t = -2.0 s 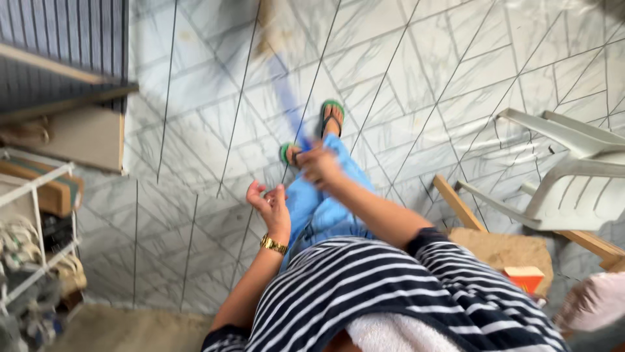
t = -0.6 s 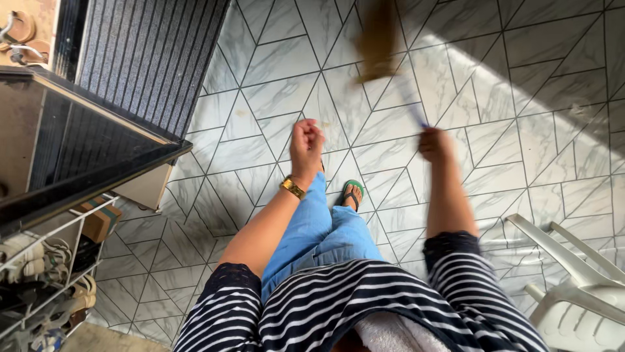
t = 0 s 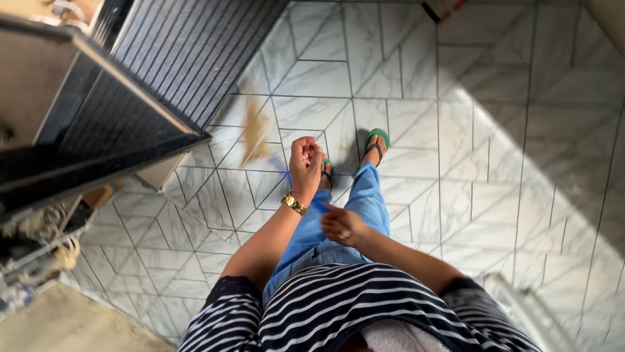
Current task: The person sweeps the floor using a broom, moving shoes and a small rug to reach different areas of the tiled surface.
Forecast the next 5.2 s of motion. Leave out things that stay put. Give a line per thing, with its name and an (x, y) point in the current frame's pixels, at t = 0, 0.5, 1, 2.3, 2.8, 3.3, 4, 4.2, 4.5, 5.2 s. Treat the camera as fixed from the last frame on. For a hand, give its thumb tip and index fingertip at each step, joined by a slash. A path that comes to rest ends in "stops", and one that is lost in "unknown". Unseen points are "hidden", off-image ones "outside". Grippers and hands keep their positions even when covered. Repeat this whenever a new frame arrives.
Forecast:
straw broom with blue handle: (276, 164) (360, 18) (558, 90) (569, 47) (573, 38) (616, 31) (449, 70) (352, 91) (456, 10) (317, 44)
small white rug with red and dark trim: (444, 7) (444, 7) (444, 7) (444, 7) outside outside outside outside outside (315, 112)
left hand: (319, 147)/(314, 139) (319, 129)/(311, 123) (383, 73)/(380, 69) (431, 27)/(428, 34) outside outside outside outside outside (329, 88)/(326, 74)
right hand: (329, 205)/(330, 215) (388, 56)/(399, 63) (508, 118)/(513, 121) (502, 66)/(504, 65) (505, 63)/(508, 60) (539, 87)/(538, 82) (496, 139)/(480, 124) (408, 128)/(404, 130) (486, 56)/(493, 59) (387, 72)/(386, 75)

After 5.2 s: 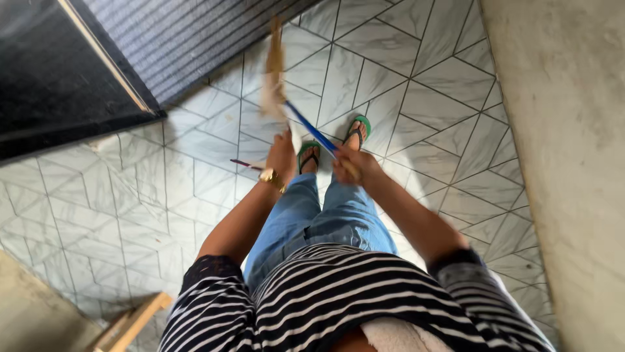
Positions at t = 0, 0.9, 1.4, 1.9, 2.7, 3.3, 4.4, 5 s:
straw broom with blue handle: (288, 104) (306, 60) outside (425, 29) outside outside (368, 36) outside
small white rug with red and dark trim: (268, 161) (317, 114) (336, 107) (343, 92) (347, 91) (382, 71) (369, 87) (368, 84)
left hand: (287, 146)/(288, 133) (298, 154)/(293, 138) (326, 140)/(324, 121) (331, 128)/(333, 112) (338, 121)/(341, 111) (355, 117)/(359, 101) (351, 128)/(352, 114) (356, 128)/(357, 112)
right hand: (338, 149)/(337, 151) (358, 104)/(356, 109) (423, 52)/(424, 60) (428, 74)/(428, 80) (461, 27)/(465, 31) (429, 38)/(430, 35) (405, 85)/(404, 83) (450, 35)/(452, 41)

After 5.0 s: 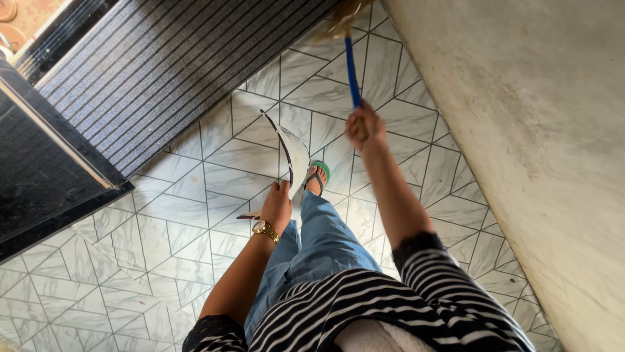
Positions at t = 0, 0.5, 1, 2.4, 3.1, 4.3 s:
straw broom with blue handle: (349, 43) (345, 45) (406, 145) (277, 186) (384, 248) (212, 201)
small white rug with red and dark trim: (294, 159) (301, 152) (297, 149) (248, 180) (264, 159) (243, 137)
left hand: (288, 200)/(287, 185) (294, 195)/(293, 180) (289, 193)/(293, 182) (223, 225)/(229, 214) (188, 203)/(193, 190) (236, 270)/(232, 261)
right hand: (361, 108)/(364, 114) (356, 104)/(357, 106) (387, 166)/(387, 169) (303, 221)/(303, 220) (364, 273)/(368, 271) (278, 229)/(276, 224)

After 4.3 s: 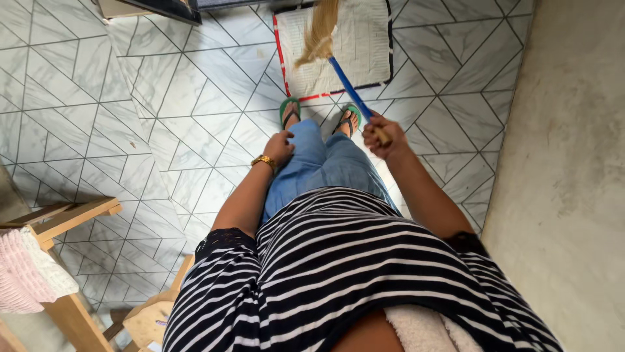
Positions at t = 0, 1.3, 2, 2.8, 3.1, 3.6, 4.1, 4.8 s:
straw broom with blue handle: (332, 61) outside outside outside outside (526, 104) (398, 46) (526, 27)
left hand: (291, 148)/(290, 139) (300, 60)/(301, 52) (327, 69)/(329, 60) (374, 51)/(375, 42) (377, 49)/(380, 39) (359, 45)/(363, 39) (353, 62)/(358, 57) (393, 77)/(397, 70)
right hand: (375, 123)/(373, 118) (422, 3)/(425, 14) outside outside outside (485, 92)/(480, 87) (388, 93)/(388, 84) (484, 66)/(486, 63)

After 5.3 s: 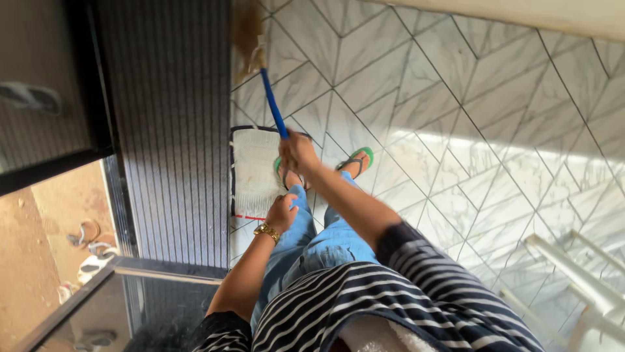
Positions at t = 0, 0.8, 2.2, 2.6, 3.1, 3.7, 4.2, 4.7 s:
straw broom with blue handle: (264, 72) (379, 110) (524, 220) (550, 151) (499, 130) (607, 124) (566, 127) outside
left hand: (297, 207)/(294, 197) (353, 168)/(356, 155) (462, 167)/(473, 159) (488, 145)/(502, 137) (562, 127)/(572, 125) outside outside outside
right hand: (290, 142)/(289, 134) (371, 198)/(370, 186) (490, 240)/(492, 237) (478, 212)/(485, 201) (492, 165)/(483, 162) (562, 200)/(551, 185) (559, 158)/(559, 161) (602, 191)/(594, 181)

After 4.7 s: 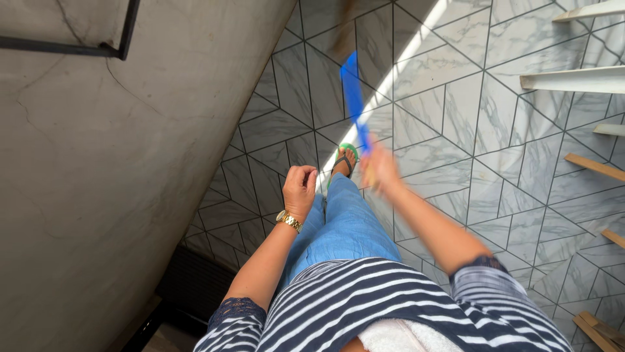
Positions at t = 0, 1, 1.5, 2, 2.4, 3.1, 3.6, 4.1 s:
straw broom with blue handle: (350, 70) outside outside (388, 10) (477, 68) (394, 260) (465, 156) (399, 303)
left hand: (315, 171)/(313, 170) (301, 100)/(298, 99) (314, 68)/(311, 67) (335, 67)/(333, 65) (355, 96)/(354, 93) (362, 199)/(365, 197) (364, 205)/(365, 203) (398, 222)/(400, 221)
right hand: (371, 149)/(370, 135) outside (431, 31)/(433, 28) (388, 114)/(393, 99) (445, 120)/(455, 108) (362, 252)/(366, 252) (400, 211)/(408, 196) (384, 289)/(386, 290)

